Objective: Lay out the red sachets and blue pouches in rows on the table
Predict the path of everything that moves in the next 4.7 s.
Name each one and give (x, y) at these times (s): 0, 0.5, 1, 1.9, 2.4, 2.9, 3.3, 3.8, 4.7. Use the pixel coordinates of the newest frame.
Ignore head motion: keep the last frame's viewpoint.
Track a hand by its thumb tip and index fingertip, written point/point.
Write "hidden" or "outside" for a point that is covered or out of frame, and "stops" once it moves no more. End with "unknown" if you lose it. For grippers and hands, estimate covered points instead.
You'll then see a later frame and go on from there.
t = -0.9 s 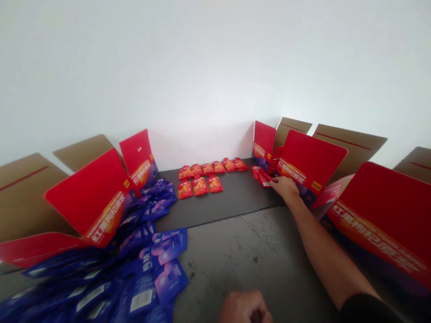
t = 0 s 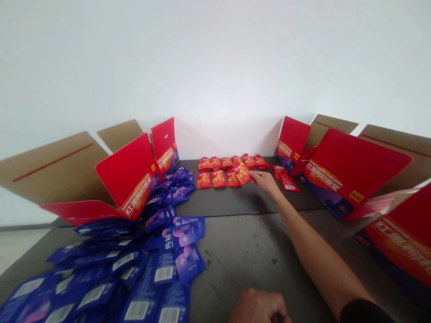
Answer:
red sachet: (244, 175) (235, 178) stops
red sachet: (289, 183) (289, 183) (289, 183) (289, 183) (289, 183) (289, 183) (289, 183) (289, 179) (289, 172)
right hand: (250, 172)/(248, 175) (243, 177)/(240, 179) (241, 178)/(241, 177) (239, 176)/(239, 176) (239, 174)/(241, 174) (194, 239)/(188, 223) (199, 249)/(194, 225) (276, 177)/(281, 173) (292, 170)/(290, 166)

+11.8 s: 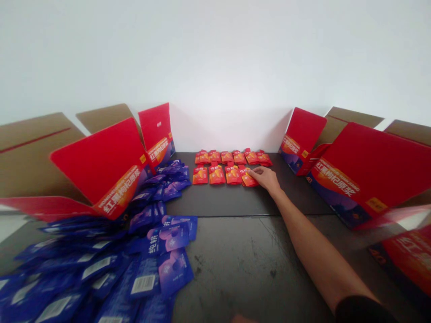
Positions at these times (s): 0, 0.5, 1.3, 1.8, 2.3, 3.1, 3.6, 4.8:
blue pouch: (168, 239) (168, 239) (168, 239) (167, 235) (158, 231) (248, 200) (211, 213) (198, 210)
right hand: (249, 171)/(252, 173) (250, 170)/(254, 173) (169, 253)/(163, 232) (169, 254)/(170, 225) (157, 241)/(169, 231) (251, 193)/(251, 201) (209, 212)/(215, 210) (203, 206)/(208, 196)

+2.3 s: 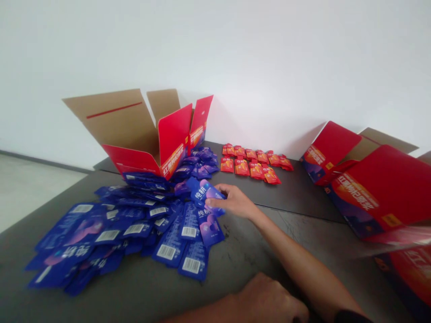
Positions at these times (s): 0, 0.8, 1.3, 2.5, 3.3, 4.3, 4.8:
blue pouch: (208, 196) (278, 191) (248, 193) (233, 190) (239, 188) stops
blue pouch: (212, 202) (212, 202) (212, 202) (212, 202) (212, 202) (211, 199) (225, 198)
left hand: outside outside outside/(281, 322) outside stops
right hand: (207, 203)/(211, 200) (280, 186)/(277, 194) (242, 194)/(244, 194) (231, 190)/(234, 184) (218, 201)/(221, 200) (209, 209)/(207, 194) (222, 208)/(217, 186)

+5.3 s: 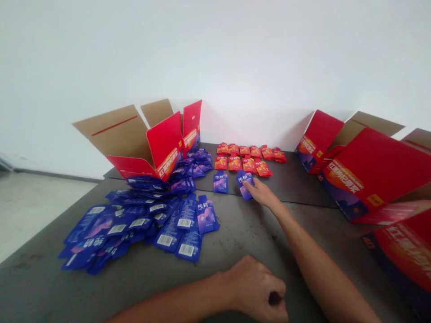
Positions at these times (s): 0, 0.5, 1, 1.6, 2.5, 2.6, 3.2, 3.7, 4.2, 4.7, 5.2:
blue pouch: (246, 185) (239, 188) (223, 180) stops
blue pouch: (207, 217) (207, 217) (207, 217) (207, 217) (207, 217) (207, 217) (207, 217) (204, 214) (205, 214) (203, 211) (244, 185)
left hand: (281, 313)/(272, 301) (280, 314)/(271, 303) (287, 318)/(273, 304) (287, 318)/(272, 305) (285, 320)/(273, 306) (285, 319)/(273, 305) (288, 322)/(275, 305) (286, 321)/(276, 306) (286, 320)/(275, 306) stops
right hand: (245, 182)/(248, 188) (240, 186)/(240, 192) (223, 179)/(223, 183) (223, 181)/(226, 178) (222, 180)/(226, 177) (222, 180)/(226, 176) (198, 211)/(204, 203) (198, 230)/(204, 199) (200, 231)/(209, 194) (198, 228)/(204, 211) (240, 176)/(244, 185)

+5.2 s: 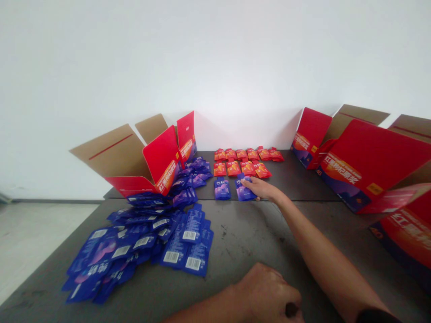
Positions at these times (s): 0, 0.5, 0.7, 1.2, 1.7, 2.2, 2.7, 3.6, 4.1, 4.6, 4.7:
blue pouch: (192, 226) (192, 226) (192, 226) (192, 226) (192, 226) (192, 226) (192, 226) (195, 224) (192, 226) (237, 198) (260, 192)
right hand: (240, 181)/(245, 189) (237, 187)/(243, 190) (237, 186)/(243, 183) (236, 185)/(245, 182) (243, 205)/(237, 192) (240, 200)/(237, 192) (233, 198)/(232, 193) (192, 230)/(197, 204) (192, 223)/(199, 202) (231, 180)/(238, 184) (253, 174)/(263, 180)

